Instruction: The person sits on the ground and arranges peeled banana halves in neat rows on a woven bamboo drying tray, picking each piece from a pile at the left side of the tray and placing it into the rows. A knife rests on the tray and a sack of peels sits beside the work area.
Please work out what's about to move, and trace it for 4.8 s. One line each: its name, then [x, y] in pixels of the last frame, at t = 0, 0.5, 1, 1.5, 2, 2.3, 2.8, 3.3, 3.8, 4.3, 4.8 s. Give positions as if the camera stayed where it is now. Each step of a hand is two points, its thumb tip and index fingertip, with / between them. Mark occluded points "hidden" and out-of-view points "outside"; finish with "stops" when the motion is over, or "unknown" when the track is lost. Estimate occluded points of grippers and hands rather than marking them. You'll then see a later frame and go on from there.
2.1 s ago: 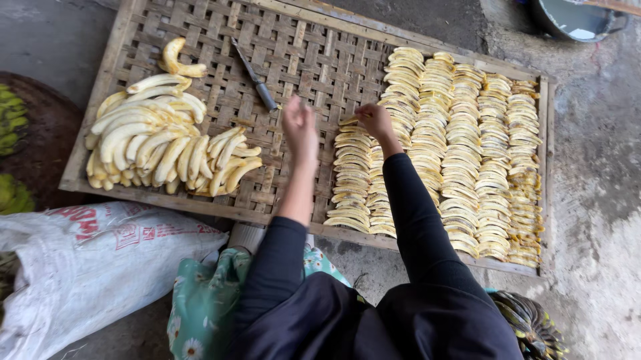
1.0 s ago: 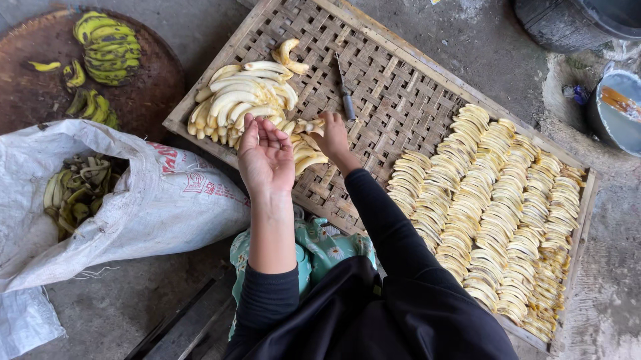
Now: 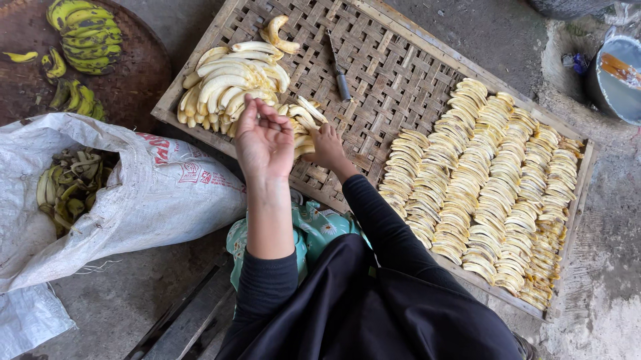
pale peeled banana piece: [303, 146] [335, 144] [371, 141] [368, 129] [373, 125] [380, 118] [374, 122] [370, 116] [401, 101] [389, 104] [353, 112]
pale banana slice: hidden hidden hidden hidden [400, 118] [413, 110] [414, 127] [422, 120] stops
dark yellow banana slice: hidden [277, 162] [277, 162] [277, 162] [277, 162] [277, 162] [277, 162] [277, 162] [265, 160] [281, 169] [417, 106]
left hand: [249, 101]/[248, 94] [308, 130]/[292, 139] [385, 121]/[387, 128] [386, 126]/[373, 116] [396, 130]/[391, 124] [405, 127]/[396, 118] [393, 129]/[385, 124] [370, 112]/[368, 105] [416, 107]/[409, 96] [401, 109]/[394, 98] [353, 112]/[343, 102]
right hand: [299, 160]/[307, 128] [295, 161]/[303, 140] [377, 160]/[382, 135] [416, 112]/[413, 108] [420, 123]/[431, 117] [410, 132]/[412, 127] [413, 114]/[411, 110] [427, 119]/[425, 109] [266, 171]/[271, 161] [280, 177]/[280, 167] [421, 97]/[423, 94]

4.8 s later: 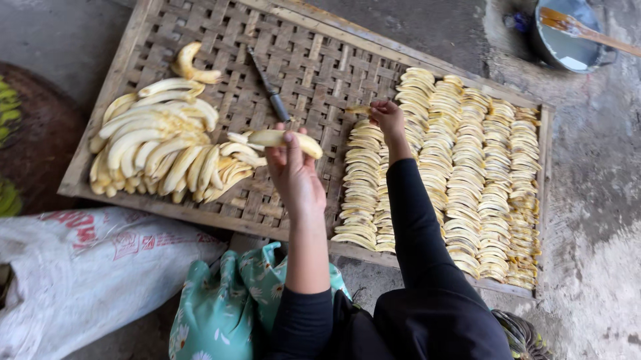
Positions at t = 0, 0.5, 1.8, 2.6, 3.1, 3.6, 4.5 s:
pale peeled banana piece: [285, 140] [298, 128] [341, 126] [373, 103] [374, 100] [374, 100] hidden
dark yellow banana slice: [360, 110] [371, 117] [373, 119] hidden hidden hidden hidden
short yellow banana slice: hidden hidden hidden [239, 158] [235, 154] [317, 122] [374, 93]
left hand: [288, 138]/[278, 127] [296, 132]/[289, 117] [331, 134]/[326, 127] [339, 120]/[325, 114] [349, 95]/[335, 83] [303, 103]/[291, 90] [335, 90]/[319, 75]
right hand: [364, 99]/[364, 95] [370, 107]/[371, 103] [364, 105]/[361, 96] [376, 102]/[377, 92] [246, 185]/[243, 169] [316, 125]/[318, 113] [254, 169]/[241, 157]

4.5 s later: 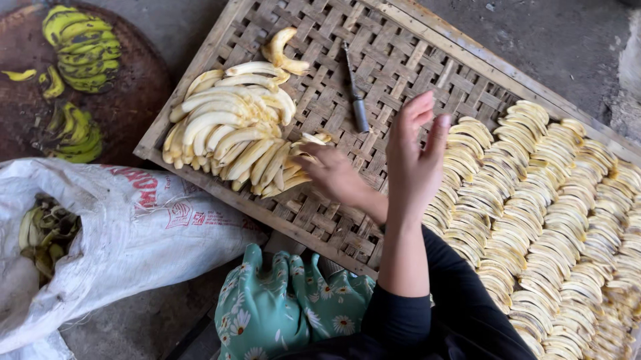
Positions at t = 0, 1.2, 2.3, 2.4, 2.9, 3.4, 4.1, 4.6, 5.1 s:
handful of peeled banana slices: [303, 150] [280, 172] [318, 129] [342, 118] [381, 138] [383, 167] [353, 152] [377, 132] [387, 113]
slender banana slice: hidden hidden hidden hidden hidden [454, 112] [481, 119] [490, 121] hidden
curved pale banana slice: hidden hidden hidden hidden [410, 172] [419, 185] [469, 179] stops
left hand: [442, 118]/[426, 94] [398, 111]/[384, 94] [317, 133]/[301, 134] [329, 125]/[316, 135] [377, 134]/[390, 116] [379, 143]/[384, 138] [344, 131]/[341, 116] [396, 135]/[400, 116] [409, 139]/[396, 109]
right hand: [317, 170]/[307, 155] [282, 179]/[266, 152] [322, 138]/[322, 124] [342, 129]/[352, 110] [397, 159]/[398, 130] [443, 111]/[443, 108] [468, 112]/[475, 104] [397, 159]/[397, 144] [464, 97]/[462, 93]

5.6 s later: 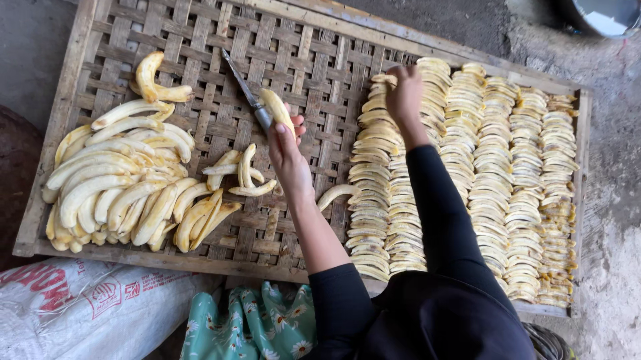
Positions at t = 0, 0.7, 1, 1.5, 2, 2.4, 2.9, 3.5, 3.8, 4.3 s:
handful of peeled banana slices: [278, 111] [262, 133] [264, 133] [289, 128] [266, 129] [269, 127] [268, 126] [251, 126] [285, 120] [290, 127]
curved pale banana slice: [337, 192] [337, 192] [337, 192] [337, 192] [352, 131] [359, 105] [364, 86] [384, 59] [392, 59] [392, 59]
curved yellow banana slice: hidden [327, 158] [374, 65] [392, 69] [392, 69] [392, 69] [392, 69] hidden hidden hidden
left hand: [280, 125]/[284, 109] [277, 127]/[258, 116] [281, 127]/[264, 115] [297, 131]/[285, 113] [274, 132]/[259, 117] [276, 132]/[260, 117] [275, 129]/[259, 114] [260, 131]/[244, 116] [294, 129]/[285, 118] [301, 132]/[298, 129]
right hand: [382, 75]/[387, 65] [333, 144]/[326, 140] [383, 46]/[380, 39] [355, 83]/[350, 69] [310, 200]/[307, 184] [311, 196]/[309, 183] [369, 79]/[351, 76] [386, 43]/[381, 43] [323, 111]/[314, 82] [344, 84]/[342, 79]

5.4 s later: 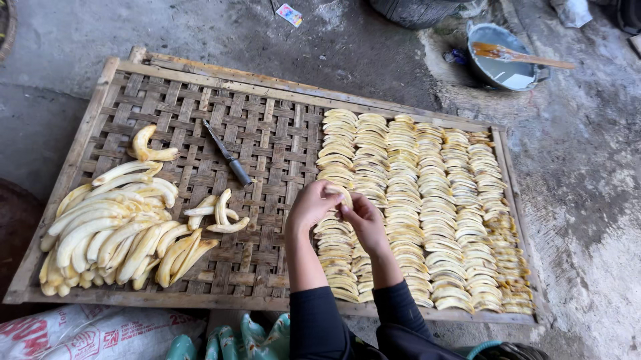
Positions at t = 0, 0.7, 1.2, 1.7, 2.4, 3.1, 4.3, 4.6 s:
handful of peeled banana slices: [340, 193] [294, 263] [285, 278] [282, 286] stops
crescent banana slice: [228, 227] [228, 227] [228, 227] [221, 227] [283, 253] [295, 265] stops
split peeled banana piece: [221, 207] [221, 207] [221, 207] [221, 207] [221, 207] [221, 207] [246, 222] [253, 227]
left hand: [344, 194]/[340, 188] [193, 215]/[168, 196] [140, 265]/[122, 248] [113, 281]/[89, 266] [114, 278]/[78, 267] [137, 276]/[104, 263] [242, 214]/[248, 214] [251, 234]/[255, 222]
right hand: [344, 204]/[341, 196] [298, 251]/[297, 247] [296, 261]/[296, 256] [239, 224]/[239, 205] [298, 242]/[298, 235] [296, 255]/[287, 248] [259, 218]/[256, 215] [289, 244]/[289, 239]

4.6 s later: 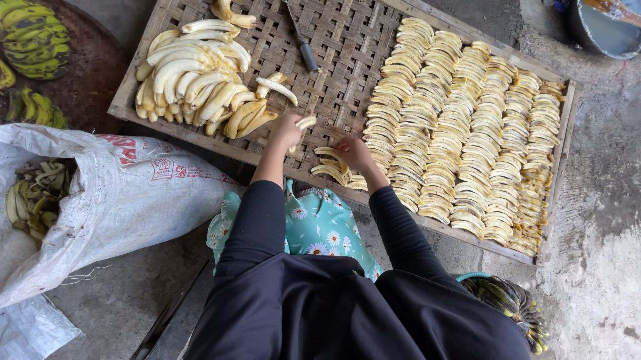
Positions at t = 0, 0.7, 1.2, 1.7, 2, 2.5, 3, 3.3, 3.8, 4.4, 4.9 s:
split peeled banana piece: [304, 123] [342, 148] [340, 152] stops
long pale banana piece: [278, 89] [278, 89] [278, 89] [272, 85] [267, 86] [317, 103] [337, 123] [345, 123] [345, 144] [339, 140] [339, 140]
short peeled banana piece: [269, 84] [269, 84] [269, 84] [269, 84] [269, 84] [269, 84] [269, 84] [269, 84] [273, 84] [289, 87] [314, 90]
left hand: [302, 129]/[306, 120] [331, 139]/[344, 128] [329, 145]/[338, 145] [268, 98]/[259, 79] [267, 97]/[249, 77] [325, 102]/[320, 94] [339, 94]/[348, 90] [337, 97]/[325, 90] [282, 106]/[274, 76] [289, 102]/[271, 72] [316, 103]/[309, 90]
right hand: [332, 150]/[332, 145] [349, 148]/[355, 138] [351, 159]/[347, 150] [282, 98]/[279, 77] [271, 90]/[271, 75] [346, 131]/[350, 129] [348, 125]/[343, 120] [352, 131]/[348, 124] [360, 154]/[365, 149] [352, 144]/[357, 142] [353, 135]/[357, 129]

